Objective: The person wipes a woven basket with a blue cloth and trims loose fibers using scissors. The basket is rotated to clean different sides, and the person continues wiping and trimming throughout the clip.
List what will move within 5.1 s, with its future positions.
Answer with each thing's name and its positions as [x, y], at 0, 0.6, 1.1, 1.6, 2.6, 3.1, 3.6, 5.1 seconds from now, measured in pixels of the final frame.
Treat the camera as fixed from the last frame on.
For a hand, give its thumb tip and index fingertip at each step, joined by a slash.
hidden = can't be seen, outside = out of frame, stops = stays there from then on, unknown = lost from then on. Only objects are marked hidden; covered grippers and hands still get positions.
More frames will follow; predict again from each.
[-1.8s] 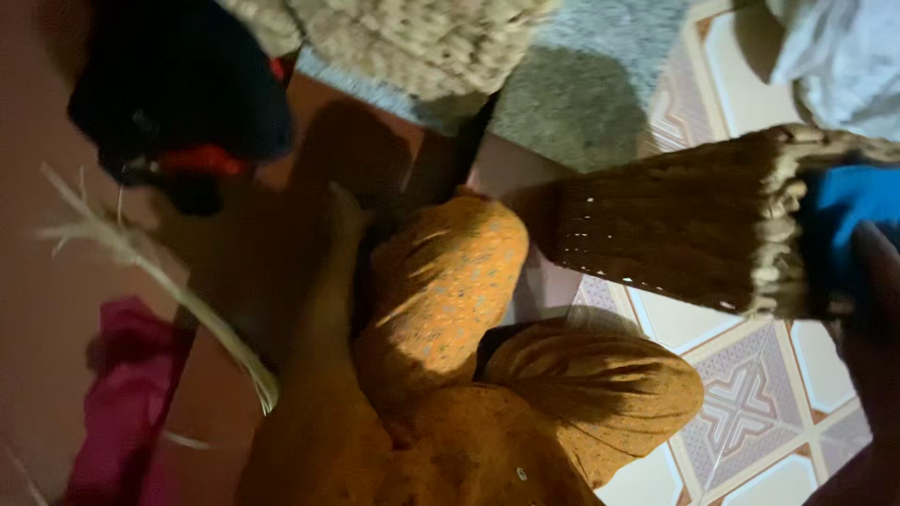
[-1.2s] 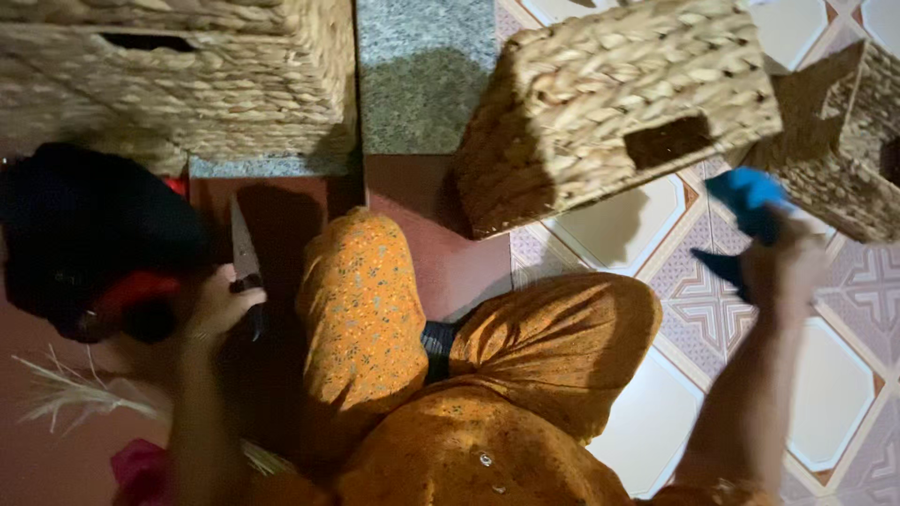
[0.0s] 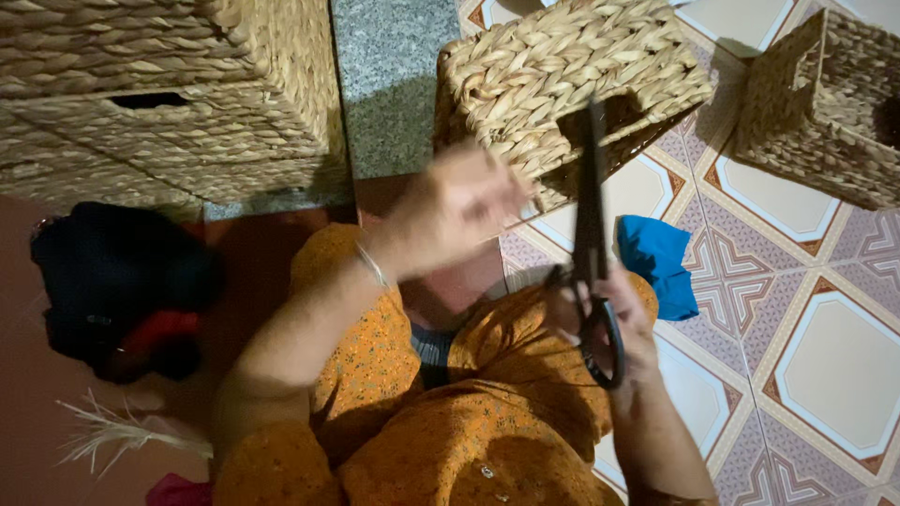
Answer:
black-handled scissors: [592, 260] [613, 212] [613, 167] [584, 126] [611, 214] [603, 200] [604, 173] [672, 242]
left hand: [532, 207]/[522, 204] [492, 132]/[486, 134] [491, 133]/[482, 130] [505, 93]/[503, 91] [488, 183]/[478, 176] [481, 146]/[477, 133] [490, 126]/[483, 132] [511, 203]/[517, 186]
right hand: [613, 317]/[581, 259] [619, 275]/[635, 218] [628, 234]/[635, 172] [595, 207]/[585, 133] [647, 268]/[630, 243] [625, 283]/[644, 209] [637, 241]/[643, 186] [671, 314]/[659, 260]

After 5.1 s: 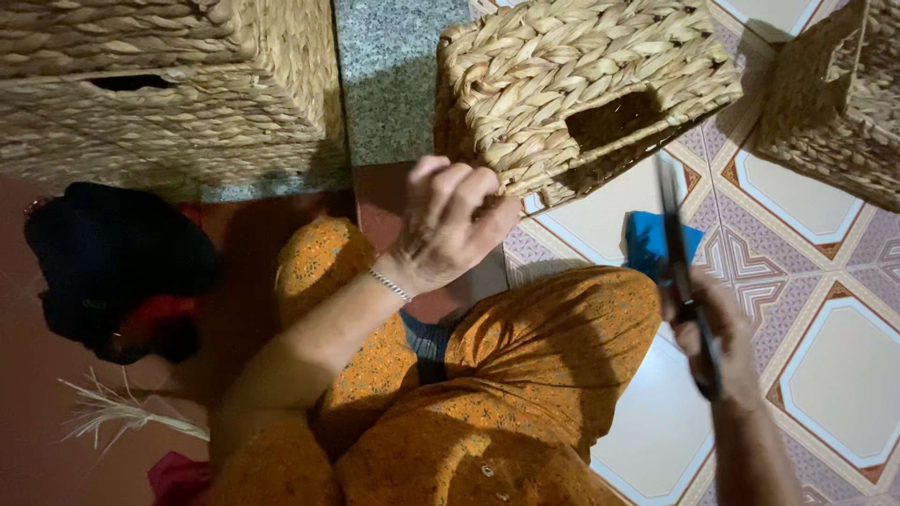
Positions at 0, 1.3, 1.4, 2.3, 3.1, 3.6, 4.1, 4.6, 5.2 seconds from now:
small woven basket: [585, 98] [569, 113] [581, 109] [572, 101] [537, 109] [521, 130] [517, 134] [521, 118] [508, 129]
blue cloth: [658, 247] [658, 247] [658, 247] [761, 143] [596, 244] [623, 180] [515, 103] [437, 185] [560, 19]
black-handled scissors: [685, 281] [719, 324] stops
left hand: [512, 210]/[519, 195] [512, 125]/[433, 21] [518, 112]/[449, 2] [488, 120]/[443, 7] [438, 149]/[401, 82] [438, 158]/[394, 118] [432, 173]/[396, 125] [408, 161]/[384, 124] [408, 158]/[395, 137]
right hand: [677, 336]/[668, 274] [707, 336]/[725, 332] [701, 334]/[718, 328] [755, 172]/[789, 131] [600, 230]/[614, 203] [606, 214]/[622, 174] [545, 138]/[531, 122] [482, 202]/[443, 185] [562, 66]/[550, 34]

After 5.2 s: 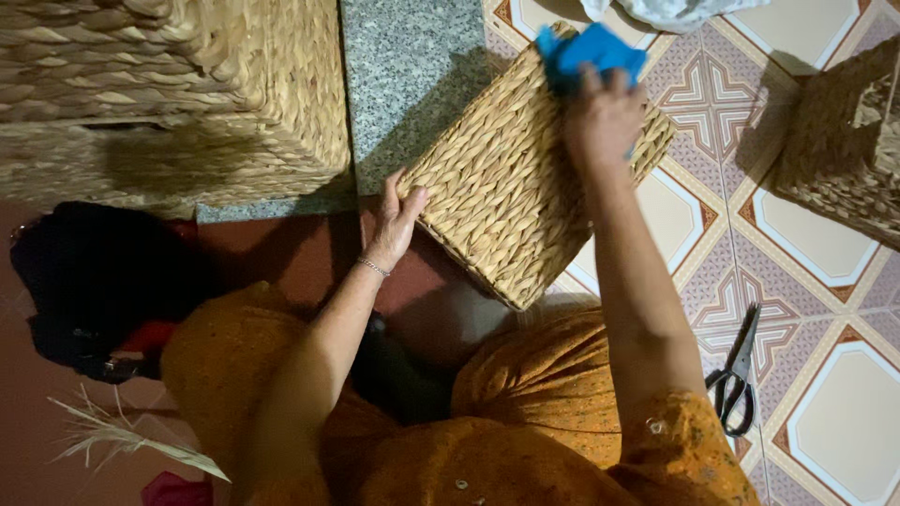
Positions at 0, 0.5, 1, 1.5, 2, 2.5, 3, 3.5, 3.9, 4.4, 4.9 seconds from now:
small woven basket: [527, 166] [533, 166] [520, 165] [510, 169] [538, 159] [593, 176] [594, 171] [585, 173] [582, 152] [572, 168] [578, 155]
blue cloth: [591, 59] [497, 203] [532, 205] [627, 126] [695, 146] [800, 197] [507, 152] [744, 102] [448, 163] [738, 118] [460, 172]
left hand: [421, 191]/[407, 166] [405, 192]/[397, 170] [398, 184]/[387, 165] [407, 190]/[373, 176] [448, 202]/[399, 152] [499, 258]/[473, 209] [485, 252]/[462, 200] [488, 245]/[455, 184] [473, 239]/[457, 183] [483, 237]/[437, 172] [470, 240]/[453, 188]
right hand: [587, 102]/[577, 70] [518, 241]/[507, 220] [564, 252]/[539, 221] [646, 157]/[649, 135] [702, 146]/[694, 148] [815, 214]/[817, 199] [540, 204]/[528, 163] [725, 145]/[751, 121] [483, 224]/[464, 187] [730, 165]/[763, 134] [499, 236]/[479, 201]

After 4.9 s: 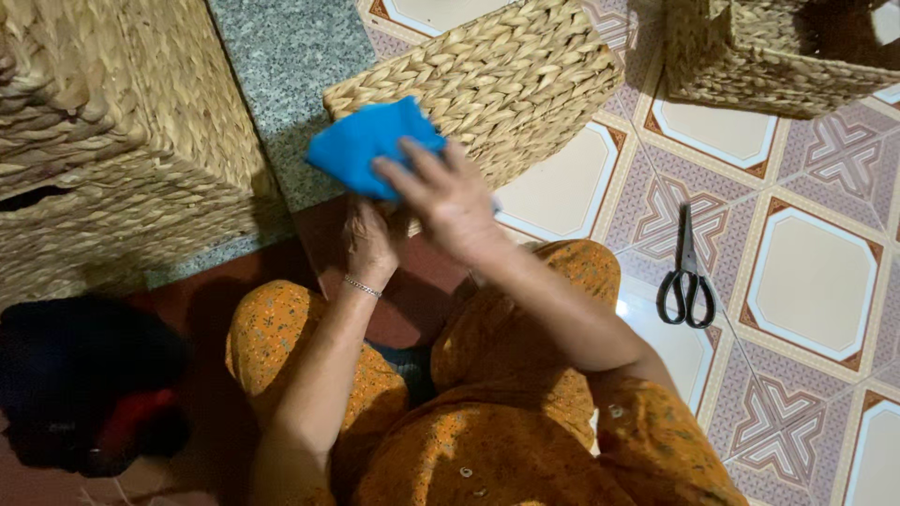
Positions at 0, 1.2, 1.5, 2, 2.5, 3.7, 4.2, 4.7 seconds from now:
small woven basket: [478, 105] [486, 71] [485, 66] [498, 72] [493, 97] [481, 58] [487, 55] [465, 62]
blue cloth: [373, 145] [665, 58] [524, 44] [459, 106] outside [419, 56] [448, 45] outside
left hand: [412, 214]/[378, 167] [386, 171]/[319, 130] [403, 184]/[381, 145] outside [404, 21]/[395, 62] outside/[355, 47] [371, 6]/[372, 39] outside/[386, 29]
right hand: [425, 191]/[393, 161] [665, 59]/[663, 48] [553, 111]/[557, 64] [488, 170]/[473, 131] [638, 34]/[645, 2] [462, 105]/[433, 76] [481, 121]/[444, 69] outside

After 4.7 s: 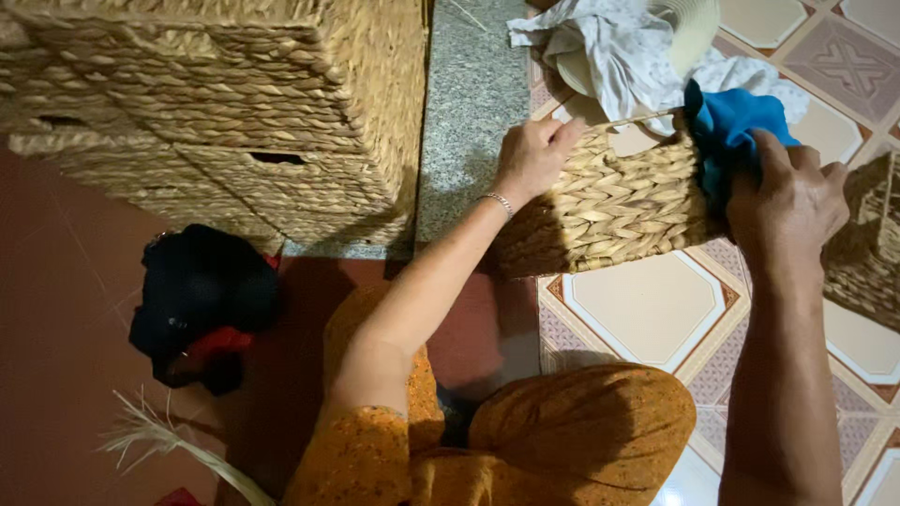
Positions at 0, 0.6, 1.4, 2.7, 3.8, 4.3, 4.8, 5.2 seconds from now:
small woven basket: [612, 197] [600, 185] [600, 184] [466, 257] [590, 236] [554, 246] [561, 241] [562, 241]
blue cloth: [734, 134] [637, 142] [686, 145] [590, 231] [490, 280] [671, 181] [682, 175] [686, 175]
left hand: [578, 123]/[557, 152] [567, 111]/[551, 143] [558, 109]/[536, 144] [476, 184]/[452, 185] [500, 216]/[478, 234] [491, 193]/[491, 220] [462, 235]/[457, 226] [463, 225]/[463, 224]
right hand: [746, 176]/[742, 144] [674, 196]/[666, 168] [716, 195]/[715, 162] [605, 260]/[615, 236] [474, 340]/[480, 302] [676, 228]/[686, 195] [690, 216]/[697, 187] [692, 215]/[701, 186]

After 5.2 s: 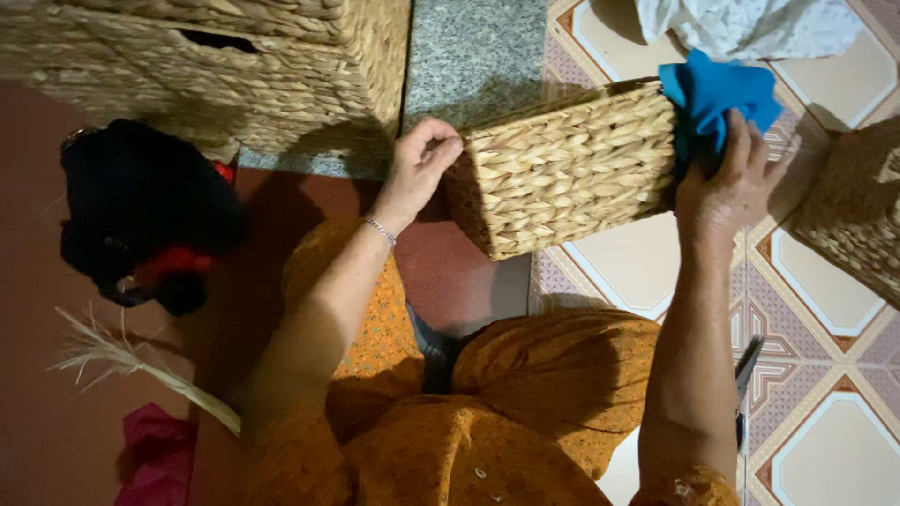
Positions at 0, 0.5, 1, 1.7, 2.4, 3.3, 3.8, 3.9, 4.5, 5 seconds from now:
small woven basket: [565, 169] [598, 169] [595, 171] [593, 153] [590, 155] [600, 189] [559, 199] stops
blue cloth: [717, 101] [673, 121] [640, 137] [461, 235] [605, 150] [538, 225] [669, 272] [647, 276] [520, 265] [486, 258]
left hand: [460, 143]/[460, 142] [498, 127]/[473, 156] [484, 129]/[466, 154] [470, 114]/[454, 144] [473, 108]/[459, 137] [503, 186]/[487, 200] [492, 261]/[472, 257] [484, 219]/[476, 215] [455, 183]/[450, 171] [438, 183]/[444, 175]
right hand: [712, 149]/[731, 117] [649, 171]/[665, 130] [645, 174]/[650, 154] [493, 269]/[468, 250] [589, 194]/[601, 161] [534, 265]/[529, 242] [645, 311]/[680, 284] [622, 307]/[655, 279] [546, 315]/[532, 276] [491, 314]/[482, 261]

